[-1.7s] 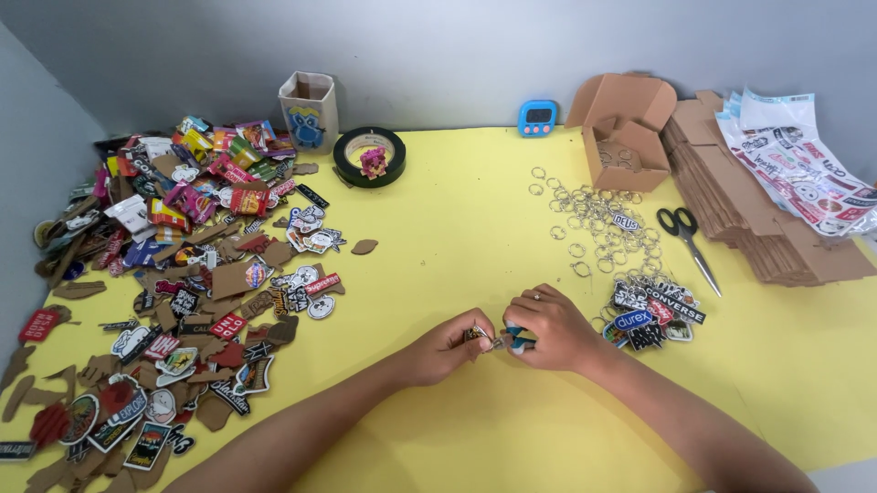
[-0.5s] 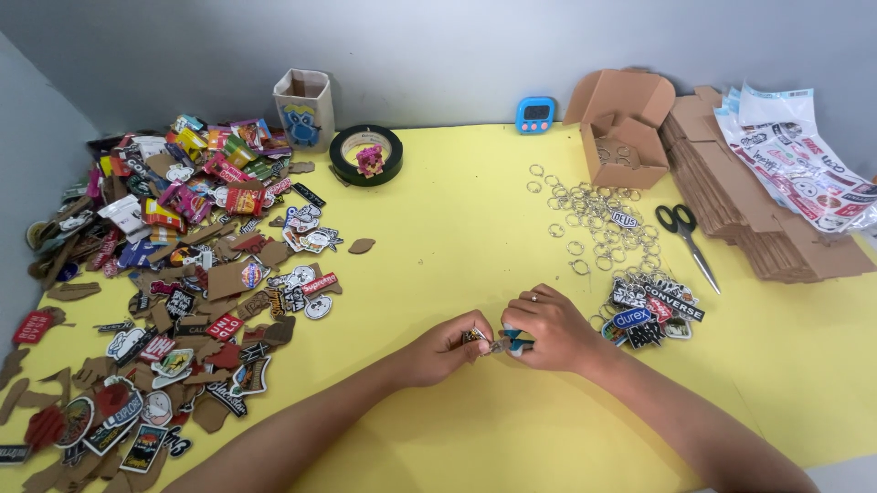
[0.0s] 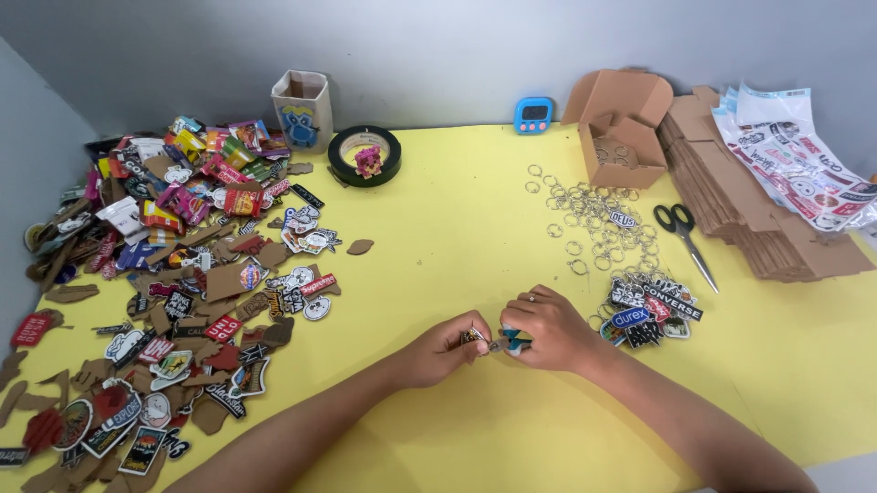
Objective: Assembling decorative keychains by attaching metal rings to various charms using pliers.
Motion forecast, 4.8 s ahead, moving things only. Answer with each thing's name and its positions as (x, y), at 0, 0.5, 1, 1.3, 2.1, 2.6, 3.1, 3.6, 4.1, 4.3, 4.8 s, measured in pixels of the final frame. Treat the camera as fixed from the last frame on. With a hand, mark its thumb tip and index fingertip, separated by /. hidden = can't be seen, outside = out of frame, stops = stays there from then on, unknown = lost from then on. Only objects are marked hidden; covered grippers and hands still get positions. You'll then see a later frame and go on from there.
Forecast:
blue-handled pliers: (511, 341) (512, 344) (508, 311) stops
triangular white-edged charm with ring: (474, 338) (475, 341) (471, 326) (468, 317) (478, 325) (646, 321) (618, 309) stops
left hand: (485, 345)/(486, 348) (487, 347)/(486, 351) (480, 335)/(484, 332) (473, 318)/(482, 304) (475, 326)/(486, 297) (480, 344)/(497, 321) (457, 334)/(472, 322) (205, 303)/(226, 292) (280, 365)/(261, 329) (280, 342)/(267, 327) (419, 315)/(408, 314)
right hand: (505, 334)/(513, 334) (507, 337)/(509, 337) (491, 334)/(498, 290) (486, 334)/(487, 336) (501, 307)/(501, 302) (636, 287)/(638, 294) (506, 377)/(495, 377) (482, 410)/(479, 418) (479, 414)/(476, 418) (480, 411)/(479, 419) (484, 383)/(476, 380)

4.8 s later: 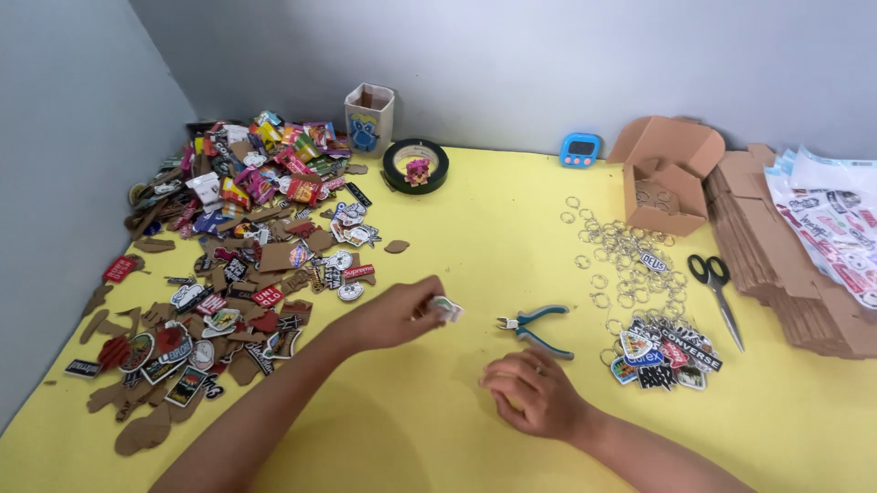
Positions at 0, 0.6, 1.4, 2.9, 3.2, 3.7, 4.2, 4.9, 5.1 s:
round white, pink and green charm: (445, 310) (498, 337) (488, 333) (495, 342) (494, 341) (502, 346) (503, 352) stops
thin metal pin: hidden hidden hidden (611, 311) (607, 303) (514, 356) (516, 352) (511, 354) (509, 349)
left hand: (443, 315)/(434, 312) (497, 344)/(498, 338) (484, 340)/(488, 333) (490, 349)/(490, 340) (490, 349)/(490, 341) (499, 351)/(494, 349) (500, 355)/(495, 358) (504, 358)/(487, 339) (499, 361)/(488, 340)
right hand: (493, 389)/(485, 384) (515, 349)/(507, 331) (552, 327)/(541, 313) (617, 316)/(618, 315) (610, 309)/(608, 301) (523, 356)/(516, 357) (522, 350)/(525, 357) (512, 352)/(519, 353) (505, 360)/(516, 362)

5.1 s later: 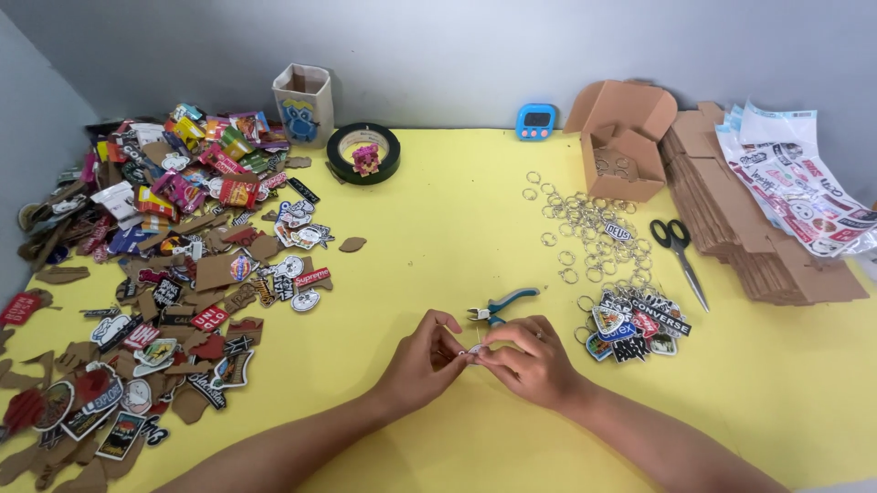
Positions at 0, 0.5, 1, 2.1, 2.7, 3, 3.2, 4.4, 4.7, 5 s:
round white, pink and green charm: (473, 353) (479, 351) (475, 314) (477, 328) (482, 370) stops
metal key ring with chain: hidden hidden hidden (641, 271) (531, 282) (501, 308) (494, 328) (477, 328) (469, 328) (467, 327)
thin metal pin: (480, 342) (486, 345) (501, 322) (494, 347) hidden hidden hidden hidden hidden hidden
left hand: (470, 357)/(457, 336) (473, 354)/(460, 337) (468, 320)/(457, 305) (472, 332)/(471, 330) (473, 376)/(483, 368) (475, 348)/(478, 327) (477, 342)/(487, 330) (472, 339)/(477, 333) (469, 332)/(477, 329) (464, 325)/(473, 321)
right hand: (476, 355)/(487, 356) (480, 357)/(491, 358) (511, 326)/(514, 326) (649, 269)/(651, 268) (539, 283)/(544, 286) (513, 303)/(512, 305) (498, 319)/(496, 323) (489, 333)/(485, 334) (494, 333)/(496, 305) (495, 344)/(497, 295)

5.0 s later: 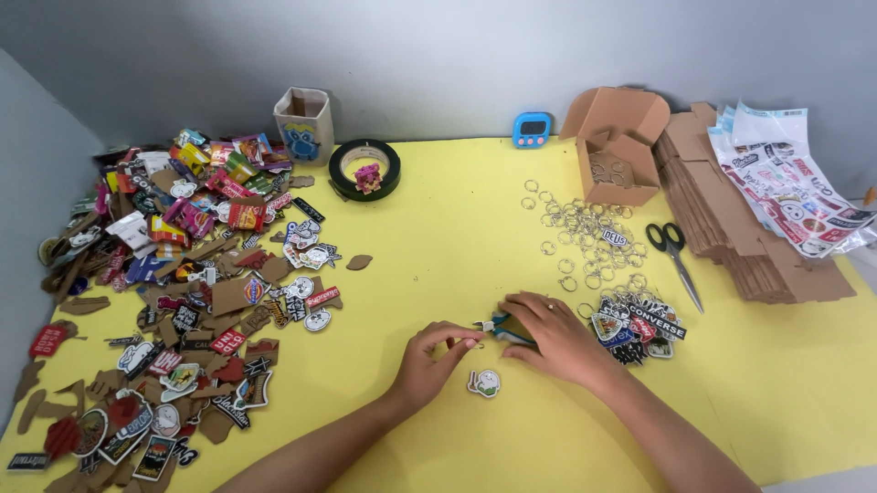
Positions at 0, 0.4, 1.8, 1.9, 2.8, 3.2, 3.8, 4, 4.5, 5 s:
blue-handled pliers: (504, 327) (508, 325) (504, 347) (505, 346) (505, 352) (505, 357) (515, 365) (513, 347) (527, 304) (527, 304)
metal key ring with chain: (477, 342) (474, 340) (470, 339) (469, 338) (468, 350) (471, 356) (481, 376) (475, 356) (483, 359) (484, 352)
left hand: (473, 341)/(482, 336) (469, 335)/(479, 331) (470, 339)/(470, 334) (472, 338)/(472, 330) (466, 349)/(467, 362) (464, 358)/(461, 371) (475, 374)/(466, 387) (466, 358)/(466, 371) (478, 353)/(489, 366) (481, 352)/(490, 359)
right hand: (502, 354)/(503, 307) (515, 344)/(506, 298) (508, 354)/(507, 344) (512, 352)/(510, 337) (514, 353)/(512, 343) (513, 356)/(513, 347) (520, 341)/(523, 347) (516, 343)/(516, 330) (500, 351)/(499, 327) (485, 355)/(491, 348)

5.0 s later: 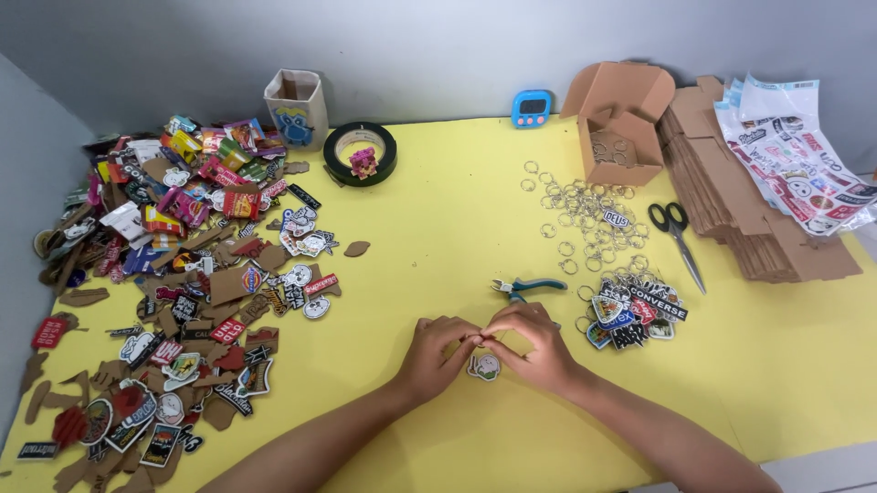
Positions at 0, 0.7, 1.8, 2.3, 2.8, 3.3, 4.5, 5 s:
metal key ring with chain: (481, 337) (482, 333) (481, 340) (482, 339) (482, 337) (483, 342) (494, 351) (490, 350)
left hand: (477, 337)/(487, 343) (478, 341)/(472, 327) (483, 345)/(474, 317) (486, 343)/(476, 318) (482, 343)/(474, 316) (479, 344)/(473, 325) (482, 364)/(473, 353) (481, 361)/(471, 351)

